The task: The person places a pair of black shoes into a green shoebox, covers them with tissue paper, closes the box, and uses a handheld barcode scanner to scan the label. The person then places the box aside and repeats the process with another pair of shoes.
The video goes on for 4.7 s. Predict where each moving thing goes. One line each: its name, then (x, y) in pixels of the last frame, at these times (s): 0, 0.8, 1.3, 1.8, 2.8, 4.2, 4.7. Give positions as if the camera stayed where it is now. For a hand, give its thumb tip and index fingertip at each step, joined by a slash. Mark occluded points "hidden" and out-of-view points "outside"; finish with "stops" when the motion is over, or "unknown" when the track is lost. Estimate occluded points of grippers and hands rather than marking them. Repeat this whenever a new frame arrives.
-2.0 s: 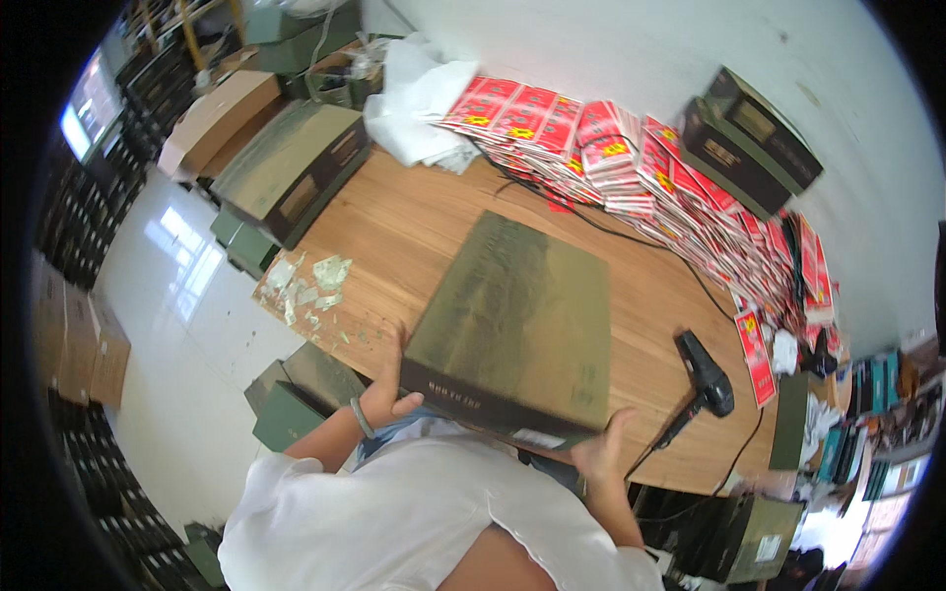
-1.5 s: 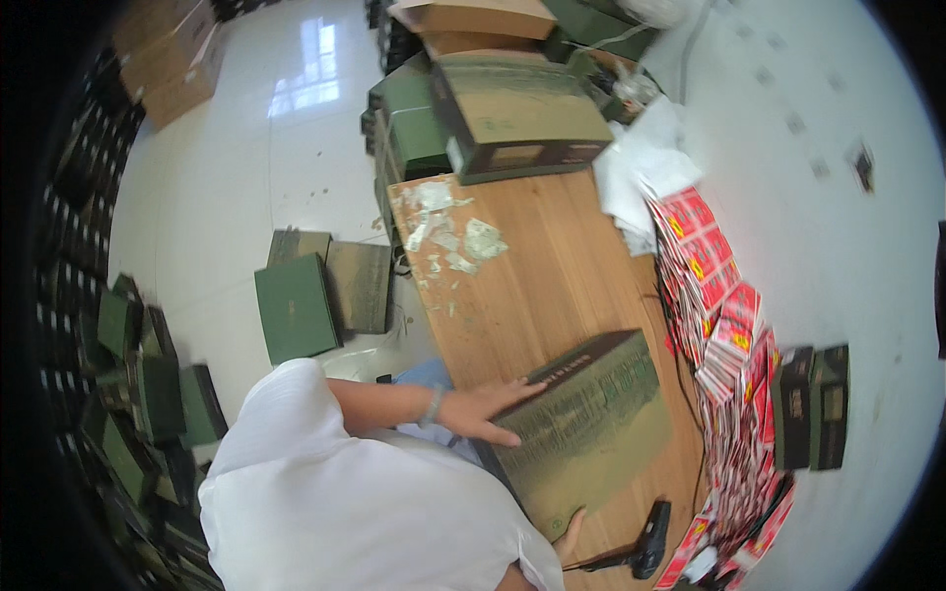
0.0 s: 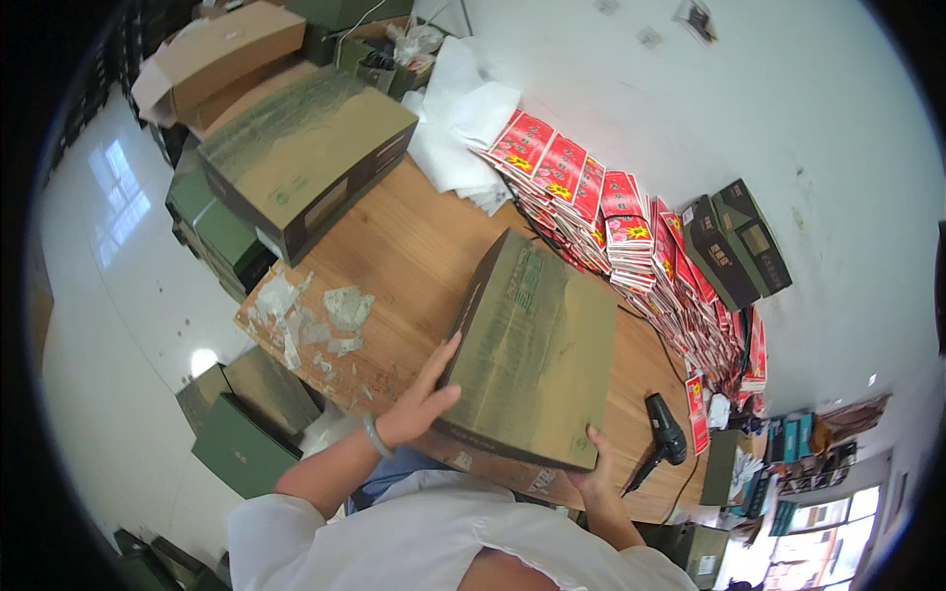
olive green shoebox with small side label: (532, 352) (553, 151) stops
empty green shoebox: (244, 448) (244, 448) (244, 448) (244, 448) (234, 447) (185, 394) (667, 367)
left hand: (456, 388)/(453, 335) (455, 351)/(444, 324) (374, 430)/(376, 414) (322, 485)/(310, 483) (308, 462)/(291, 458) (121, 509)/(80, 431) (702, 334)/(703, 327)
right hand: (592, 429)/(574, 415) (574, 236)/(581, 229) (504, 426)/(512, 401) (467, 411)/(475, 380) (447, 409)/(463, 371) (649, 435)/(668, 440) (618, 389)/(604, 360)

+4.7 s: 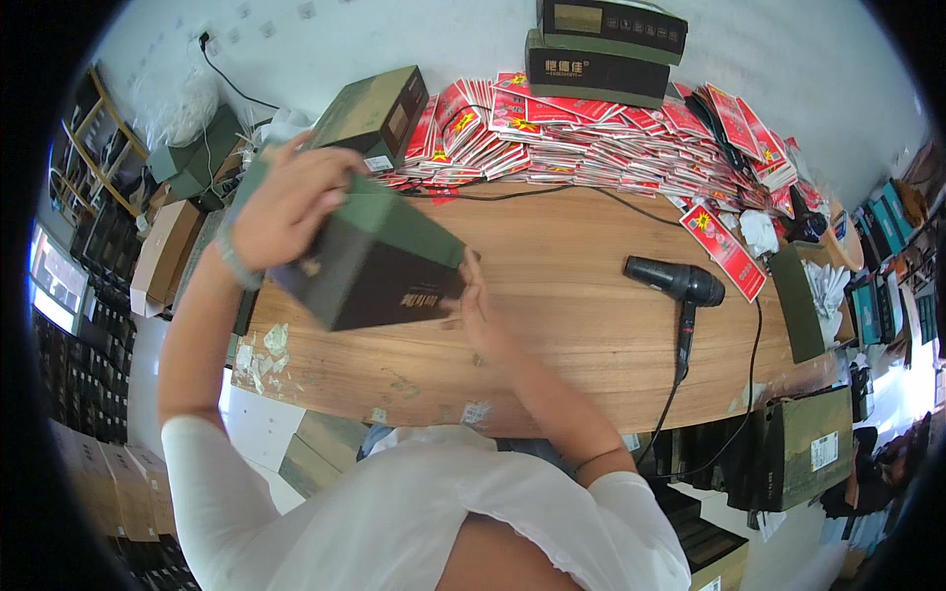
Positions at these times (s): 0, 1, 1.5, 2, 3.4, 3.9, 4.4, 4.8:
empty green shoebox: (362, 248) (455, 250) (449, 286) (440, 343) (382, 285) (370, 316) (316, 298) (372, 282)
left hand: (335, 198)/(337, 190) (571, 420)/(584, 403) (590, 394)/(599, 378) (385, 275)/(391, 271) (324, 375)/(323, 351) (284, 386)/(281, 361) (243, 380)/(233, 353) (363, 345)/(372, 308)
right hand: (461, 287)/(459, 264) (583, 248)/(595, 206) (576, 233)/(552, 228) (548, 335)/(542, 339) (490, 180)/(511, 173) (456, 196)/(464, 205) (616, 379)/(618, 370) (611, 469)/(601, 475)

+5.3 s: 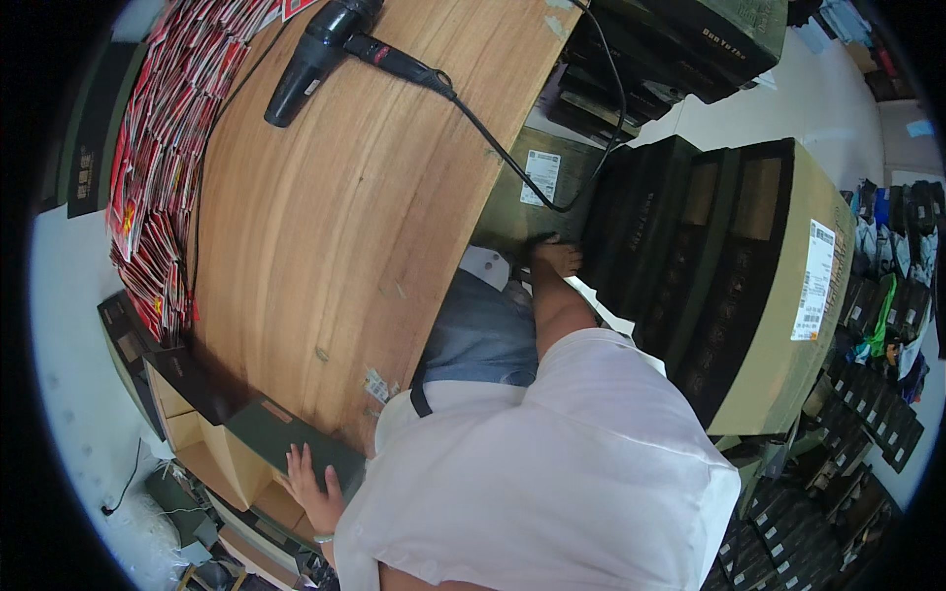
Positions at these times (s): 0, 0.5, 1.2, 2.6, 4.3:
damaged green shoebox with shipping label: (534, 197) (522, 196) (525, 195) (539, 205) (333, 340)
left hand: (330, 471)/(308, 449) (340, 431)/(320, 400) (358, 383)/(330, 349) (398, 217)/(358, 184) (243, 221)/(269, 203)
right hand: (551, 231)/(574, 246) (536, 232)/(556, 248) (545, 132)/(561, 148) (502, 136)/(535, 129) (436, 34)/(578, 48)

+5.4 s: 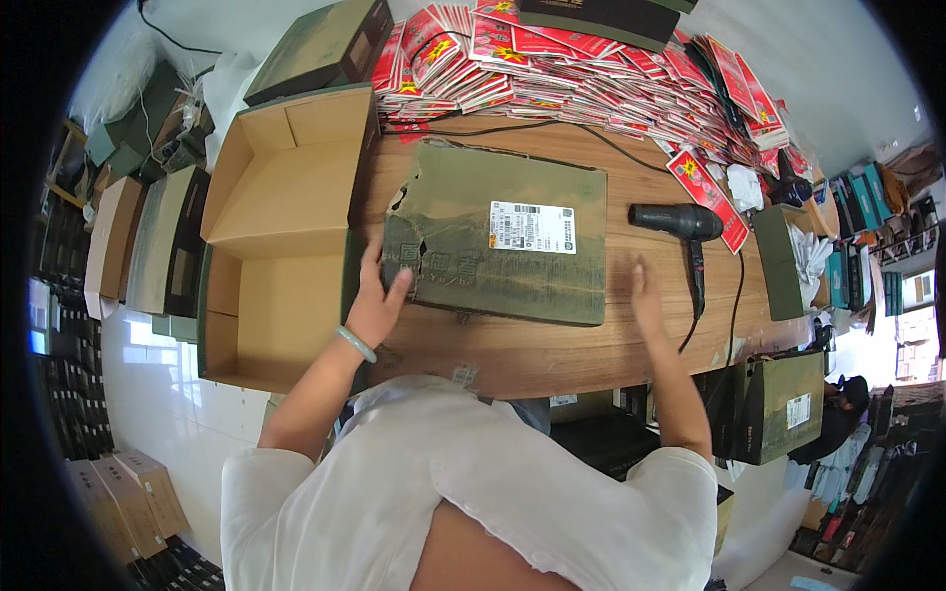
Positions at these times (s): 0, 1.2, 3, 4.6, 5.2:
empty green shoebox: (285, 251) (285, 251) (348, 247) (313, 269) (313, 269)
damaged green shoebox with shipping label: (498, 236) (503, 207) (511, 227) stops
patterned white tissue paper: hidden (528, 179) outside (258, 162) (354, 228)
left hand: (409, 275)/(388, 242) (411, 318)/(409, 313) (447, 340)/(431, 289) (193, 291)/(206, 276) (274, 287)/(274, 298)
right hand: (637, 268)/(642, 256) (539, 323)/(534, 306) unknown

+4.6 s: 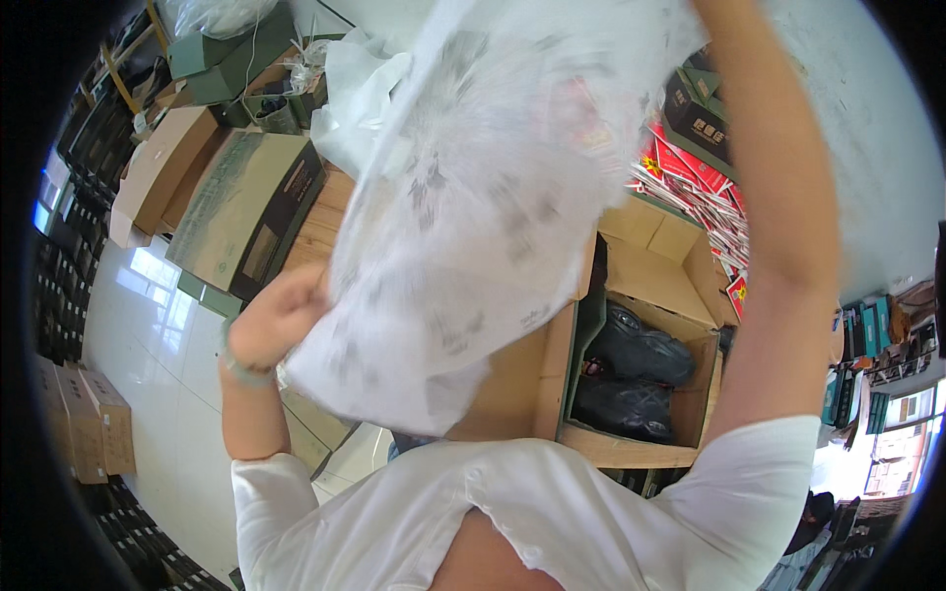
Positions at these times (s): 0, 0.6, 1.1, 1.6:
patterned white tissue paper: (480, 207) (492, 287) (493, 282) (483, 289)
left hand: (333, 313)/(348, 297) (382, 317)/(375, 326) (393, 314)/(390, 303) (410, 274)/(427, 239)

